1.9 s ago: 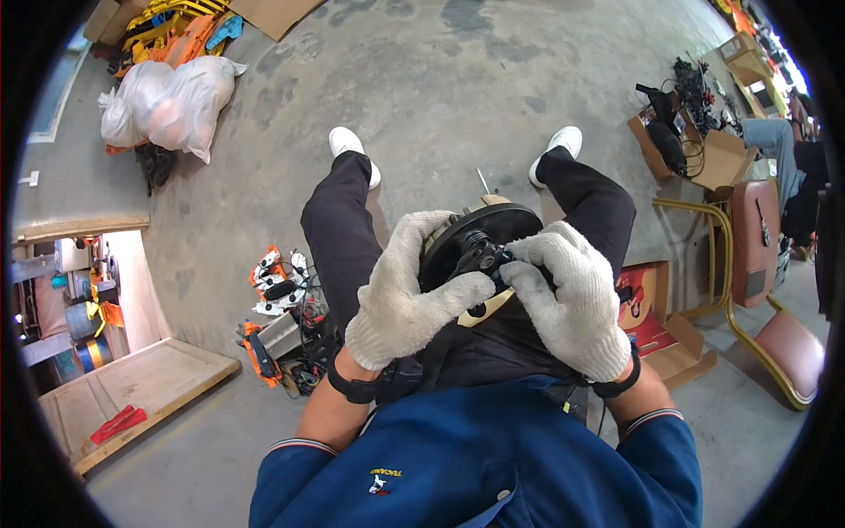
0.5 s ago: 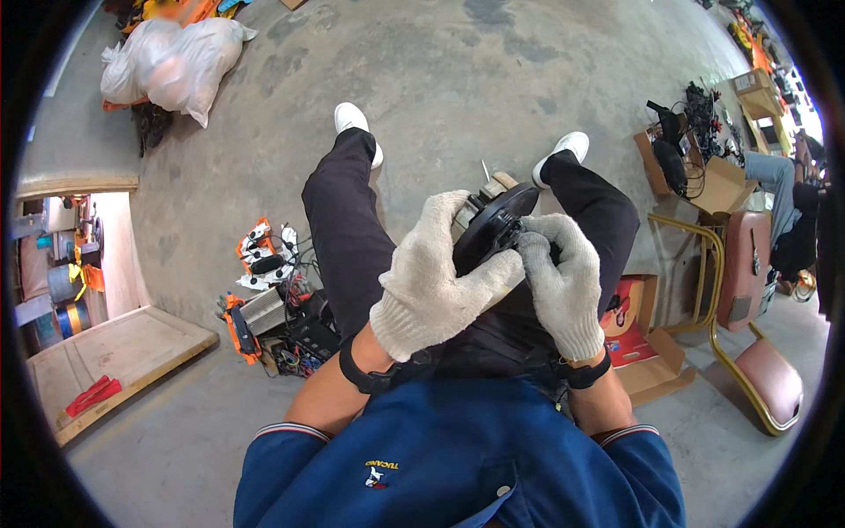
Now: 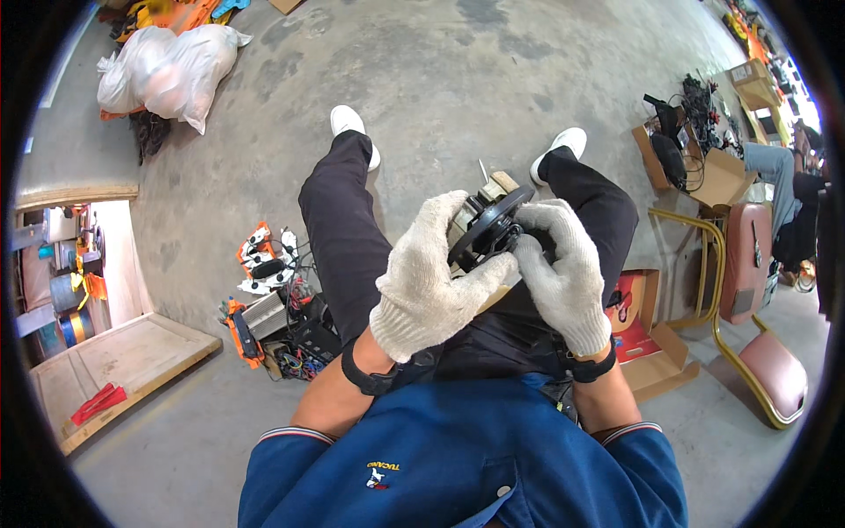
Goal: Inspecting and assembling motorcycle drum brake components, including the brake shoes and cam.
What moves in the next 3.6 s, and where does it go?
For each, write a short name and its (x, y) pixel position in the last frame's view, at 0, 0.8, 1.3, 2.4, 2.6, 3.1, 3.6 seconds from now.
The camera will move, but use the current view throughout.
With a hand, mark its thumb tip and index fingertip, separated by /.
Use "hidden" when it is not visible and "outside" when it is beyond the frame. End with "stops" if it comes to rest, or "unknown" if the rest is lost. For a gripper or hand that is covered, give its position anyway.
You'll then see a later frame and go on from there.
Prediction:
black drum brake plate assembly with lever arm: (490, 228) (505, 255) (496, 243) (501, 262) (503, 260) (504, 266) (511, 270)
left hand: (508, 264)/(465, 195) (519, 296)/(491, 216) (508, 266)/(480, 219) (469, 235)/(473, 228) (465, 233)/(473, 230) (477, 235)/(481, 232) (483, 243)/(487, 240)
right hand: (520, 238)/(521, 219) (512, 274)/(516, 216) (507, 255)/(516, 193) (500, 271)/(517, 201) (510, 274)/(518, 200) (513, 261)/(524, 213) (514, 280)/(520, 217)

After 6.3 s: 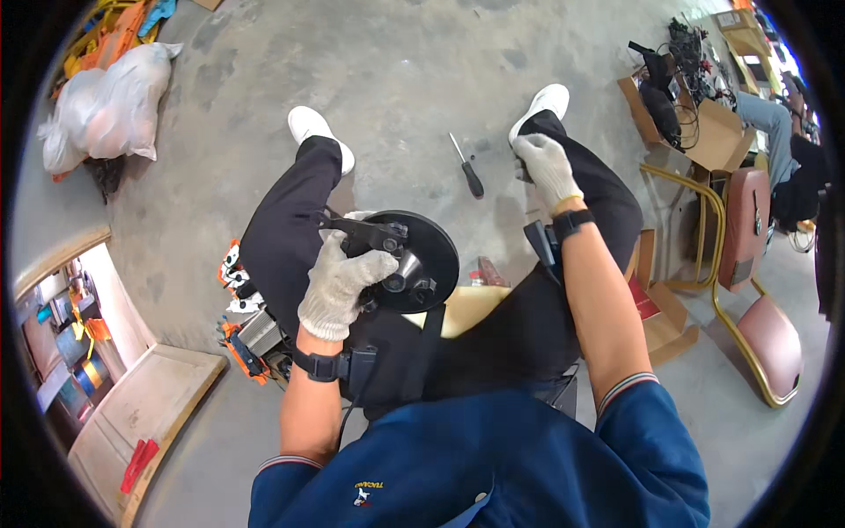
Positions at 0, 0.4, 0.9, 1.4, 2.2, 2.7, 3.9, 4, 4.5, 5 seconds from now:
black drum brake plate assembly with lever arm: (404, 261) (405, 234) (410, 221) (410, 268) (441, 310) (452, 323) (449, 328) (450, 328) (448, 309) (448, 278)
left hand: (394, 262)/(384, 231) (400, 227)/(387, 217) (406, 210)/(401, 210) (423, 270)/(391, 240) (455, 333)/(403, 287) (469, 347)/(416, 297) (457, 319)/(444, 276) (453, 311)/(449, 276) (456, 312)/(443, 255) (462, 314)/(437, 299)
right hand: (513, 146)/(508, 152) (475, 166)/(486, 173) (475, 147)/(470, 147) (458, 207)/(444, 199) (494, 323)/(484, 302) (502, 337)/(492, 313) (516, 263)/(503, 252) (514, 255)/(495, 248) (489, 283)/(472, 267) (490, 255)/(476, 233)

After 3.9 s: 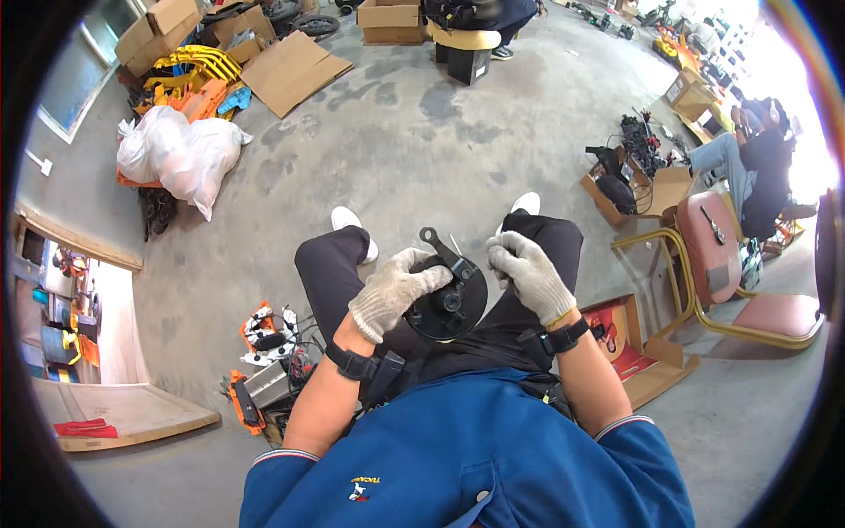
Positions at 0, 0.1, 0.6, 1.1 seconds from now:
black drum brake plate assembly with lever arm: (446, 297) (447, 296) (445, 286) (443, 247)
left hand: (450, 271)/(443, 265) (447, 265)/(446, 262) (449, 265)/(442, 250) (453, 262)/(436, 240)
right hand: (490, 254)/(482, 254) (488, 250)/(477, 255) (471, 258)/(461, 263) (470, 240)/(463, 241)

